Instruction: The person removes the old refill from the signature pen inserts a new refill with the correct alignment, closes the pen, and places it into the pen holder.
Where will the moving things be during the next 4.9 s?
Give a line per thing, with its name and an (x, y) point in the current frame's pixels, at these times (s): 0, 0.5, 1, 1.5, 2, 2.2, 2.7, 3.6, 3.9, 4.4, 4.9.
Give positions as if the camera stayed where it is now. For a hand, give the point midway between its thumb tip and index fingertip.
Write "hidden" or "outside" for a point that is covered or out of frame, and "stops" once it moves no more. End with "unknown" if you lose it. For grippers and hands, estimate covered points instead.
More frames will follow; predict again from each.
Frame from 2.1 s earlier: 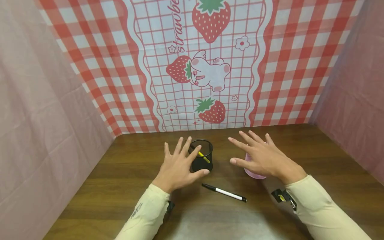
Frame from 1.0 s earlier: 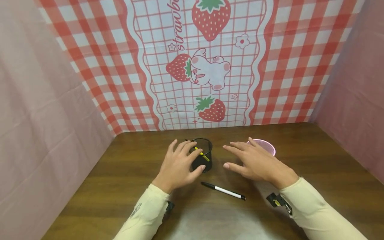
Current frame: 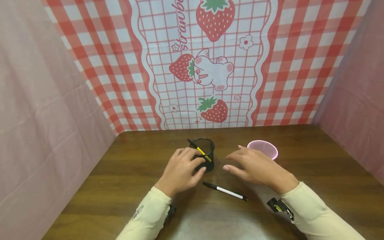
left hand: (208, 164) (207, 165) (209, 168) (210, 172) (210, 175) (210, 176) (210, 175) (206, 174) stops
right hand: (228, 164) (228, 166) (228, 169) (228, 173) (226, 182) (226, 184) (228, 187) (228, 193) (231, 190) (233, 186) (234, 185)

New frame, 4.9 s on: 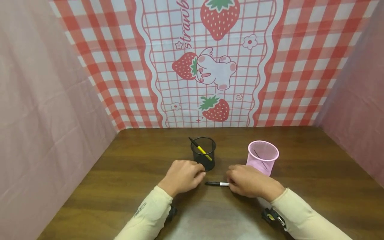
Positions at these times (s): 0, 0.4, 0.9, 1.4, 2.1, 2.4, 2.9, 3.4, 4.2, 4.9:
white pen with black grip: (227, 184) (226, 184) (225, 182) (224, 179) (223, 176) (223, 175) (222, 173) (221, 172) stops
right hand: (235, 184) (235, 184) (234, 183) (232, 180) (230, 177) (231, 176) (229, 175) (228, 174) (224, 176) (223, 173)

